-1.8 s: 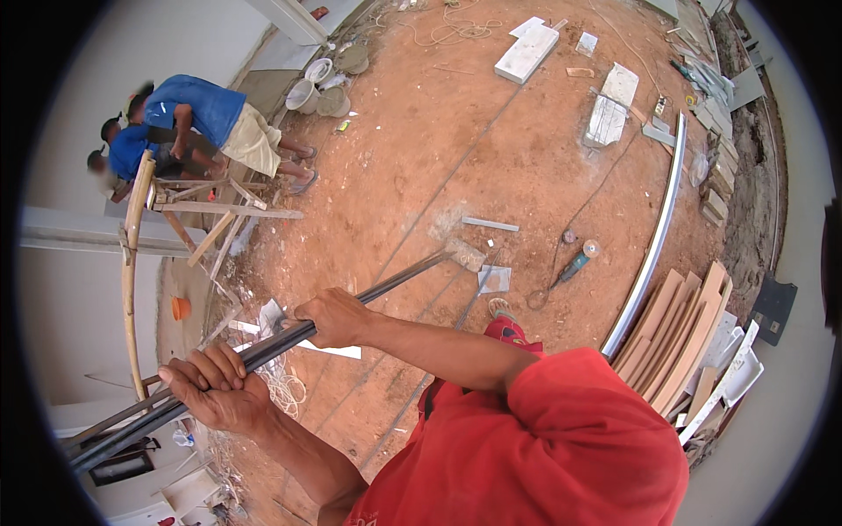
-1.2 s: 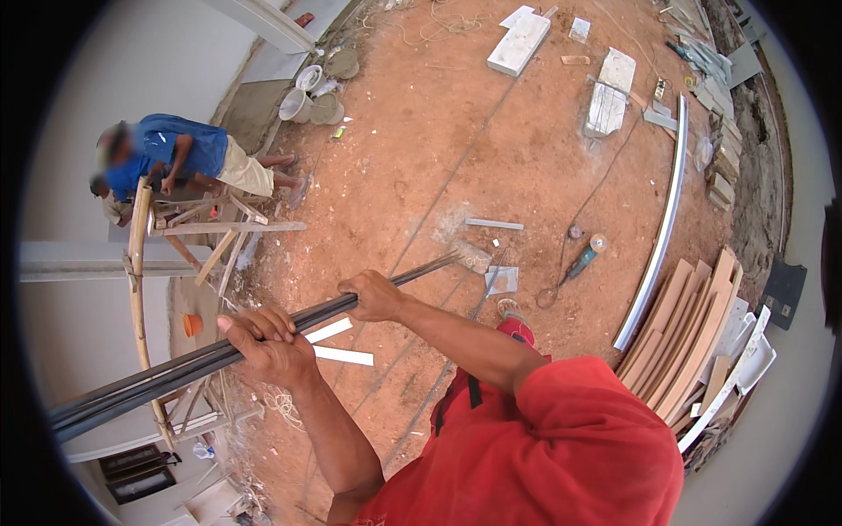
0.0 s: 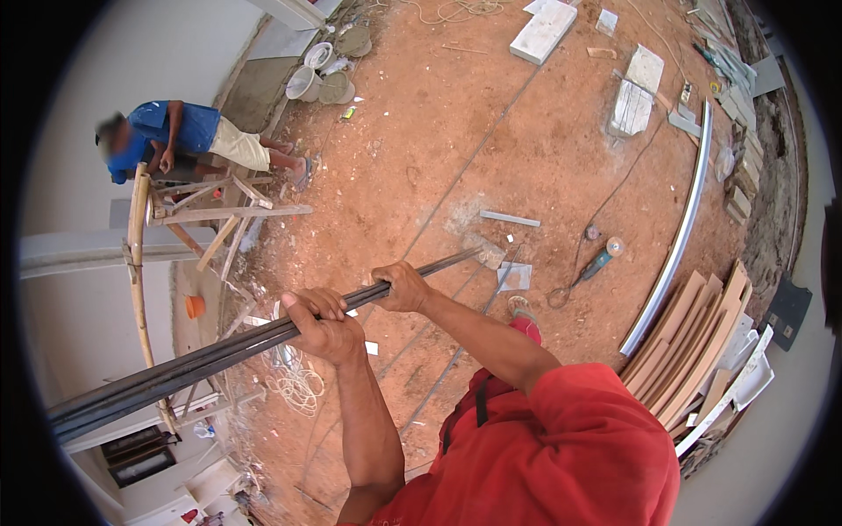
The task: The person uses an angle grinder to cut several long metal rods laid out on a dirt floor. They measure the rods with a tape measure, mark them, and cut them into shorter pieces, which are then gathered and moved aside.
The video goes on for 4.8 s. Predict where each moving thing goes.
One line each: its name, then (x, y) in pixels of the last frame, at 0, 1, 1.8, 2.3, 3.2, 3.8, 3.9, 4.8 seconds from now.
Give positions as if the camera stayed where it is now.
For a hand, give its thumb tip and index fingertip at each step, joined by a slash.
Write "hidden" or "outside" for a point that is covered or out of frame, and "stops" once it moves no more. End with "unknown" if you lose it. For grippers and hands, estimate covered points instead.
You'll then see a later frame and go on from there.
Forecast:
bundle of metal rods: (309, 318) (195, 147) (270, 302) (330, 397) (456, 395) (489, 378) (487, 379) (509, 368)
left hand: (280, 296)/(311, 317) (195, 256)/(233, 218) (199, 386)/(246, 351) (262, 510)/(293, 473) (381, 449)/(397, 435) (453, 424)/(460, 411) (455, 431)/(461, 417) (415, 444)/(430, 433)
right hand: (369, 296)/(387, 287) (377, 237)/(397, 242) (384, 286)/(397, 281) (407, 331)/(412, 325) (517, 351)/(522, 336) (526, 329)/(531, 313) (520, 333)/(524, 317) (506, 380)/(510, 370)

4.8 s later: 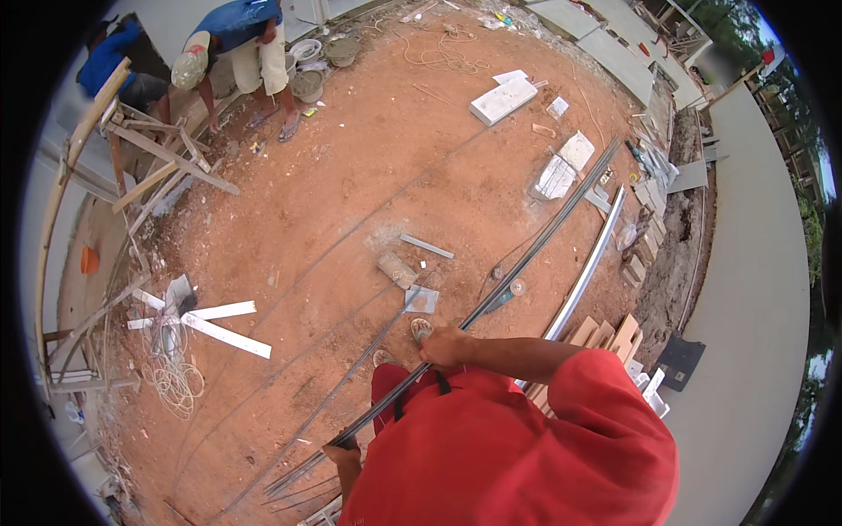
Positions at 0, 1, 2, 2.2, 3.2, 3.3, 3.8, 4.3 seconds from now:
bundle of metal rods: (428, 364) (405, 369) (410, 244) (413, 232) (325, 336) (321, 333) (331, 282) (337, 232)
left hand: (317, 448)/(333, 437) (283, 429)/(277, 426) (369, 304)/(361, 316) (376, 274)/(371, 283) (298, 409)/(296, 408) (293, 398)/(291, 397) (298, 344)/(292, 346) (294, 279)/(290, 279)
right hand: (435, 365)/(438, 356) (422, 370)/(426, 362) (442, 192)/(439, 190) (453, 171)/(451, 170) (344, 271)/(348, 259) (342, 266)/(348, 254) (355, 234)/(355, 230) (376, 185)/(377, 183)

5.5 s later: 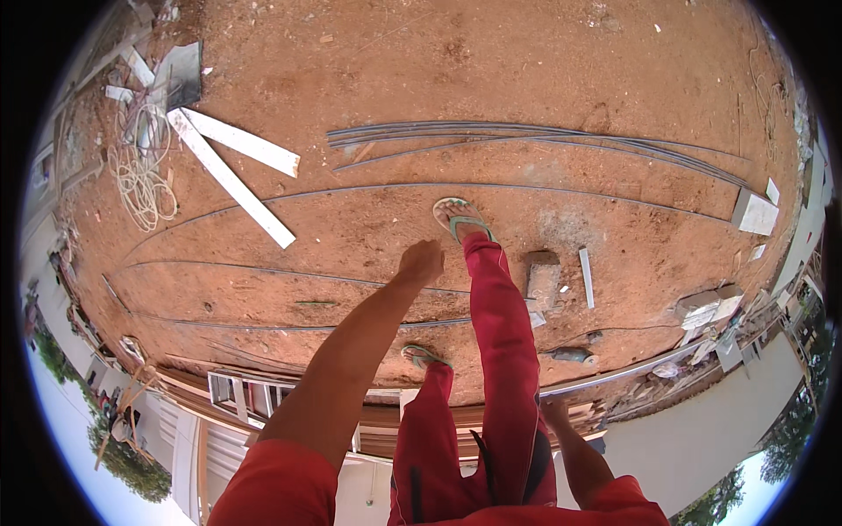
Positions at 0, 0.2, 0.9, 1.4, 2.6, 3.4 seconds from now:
left hand: (441, 256)/(432, 252) (439, 400)/(435, 394) (426, 489)/(431, 486) (453, 488)/(452, 482) (446, 394)/(446, 393) (263, 218)/(262, 221)
right hand: (541, 401)/(541, 403) (539, 415)/(541, 415) (496, 463)/(501, 455) (457, 446)/(458, 441) (471, 326)/(473, 316) (426, 253)/(425, 230)

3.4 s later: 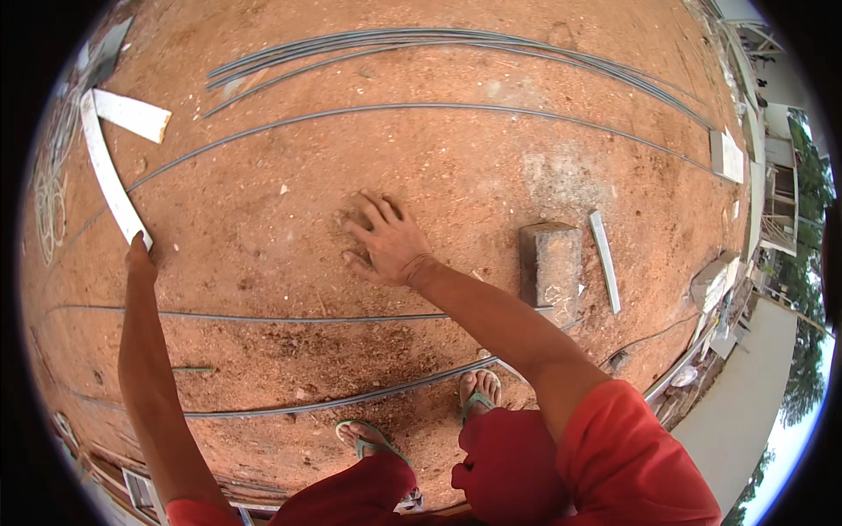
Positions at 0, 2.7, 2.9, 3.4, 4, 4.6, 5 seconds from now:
tape measure: (618, 359) (514, 318) (435, 307) (395, 323) (376, 321) (326, 370) (274, 355)
left hand: (141, 221)/(144, 233) (445, 324)/(431, 291) (450, 329)/(426, 279) (423, 368)/(413, 281) (401, 345)/(397, 326) (319, 356)/(308, 352) (307, 372)/(292, 379)
right hand: (351, 254)/(349, 214) (492, 345)/(523, 303) (426, 336)/(443, 300) (431, 377)/(438, 315) (402, 344)/(402, 335) (647, 277)/(638, 272) (555, 319)/(545, 321)

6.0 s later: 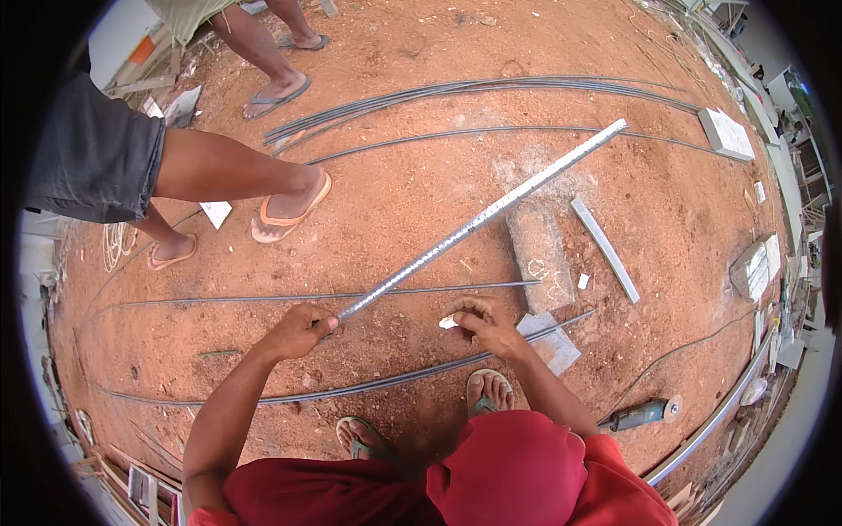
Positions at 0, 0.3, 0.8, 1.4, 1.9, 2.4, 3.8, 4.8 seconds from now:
tape measure: (322, 325) (353, 325) (341, 326) (326, 320) (478, 192) (584, 150) (603, 138) (600, 137)
small white chalk piece: (447, 322) (414, 308) hidden hidden hidden hidden hidden hidden
left hand: (336, 323)/(330, 333) (366, 321)/(355, 334) (349, 326)/(341, 331) (321, 325)/(316, 331) (491, 193)/(476, 203) (592, 155)/(582, 159) (612, 140)/(606, 145) (608, 139)/(602, 143)
right hand: (455, 321)/(446, 319) (412, 304)/(405, 317) (475, 248)/(466, 272) (663, 204)/(650, 207) (650, 212)/(654, 223) (639, 216)/(645, 221) stops

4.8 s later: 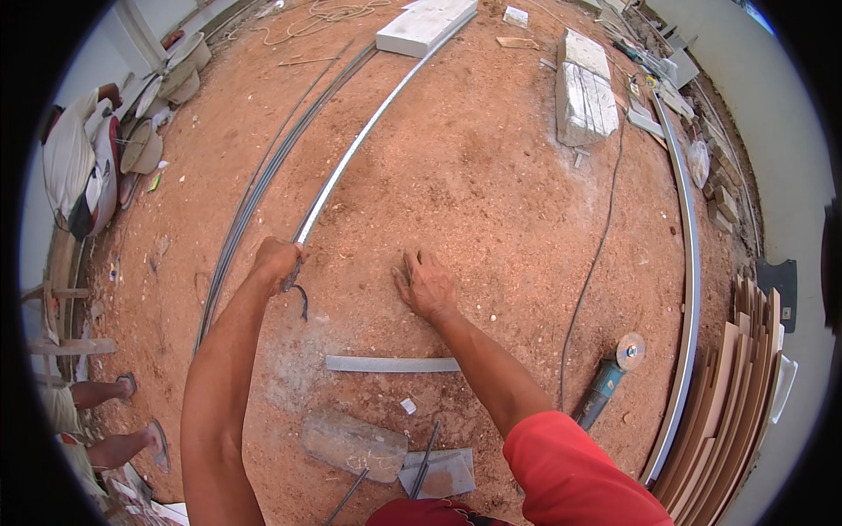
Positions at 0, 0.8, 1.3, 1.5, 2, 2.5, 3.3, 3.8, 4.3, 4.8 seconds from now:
tape measure: (291, 260) (297, 258) (265, 337) (253, 413) (235, 515) (227, 514) (220, 502) stops
left hand: (299, 248)/(299, 260) (306, 251)/(302, 261) (269, 332)/(265, 339) (255, 409)/(257, 415) (234, 511)/(235, 512) (227, 510)/(229, 511) (220, 500)/(218, 498) (217, 497)/(216, 496) (220, 498)/(220, 498) (214, 498)/(212, 497)
right hand: (397, 272)/(409, 257) (400, 271)/(413, 255) (404, 263)/(418, 253) (406, 255)/(425, 247) (424, 227)/(438, 215) (473, 490)/(493, 491) (499, 486)/(516, 478) (492, 493)/(508, 486) (480, 504)/(497, 497) outside/(461, 522)

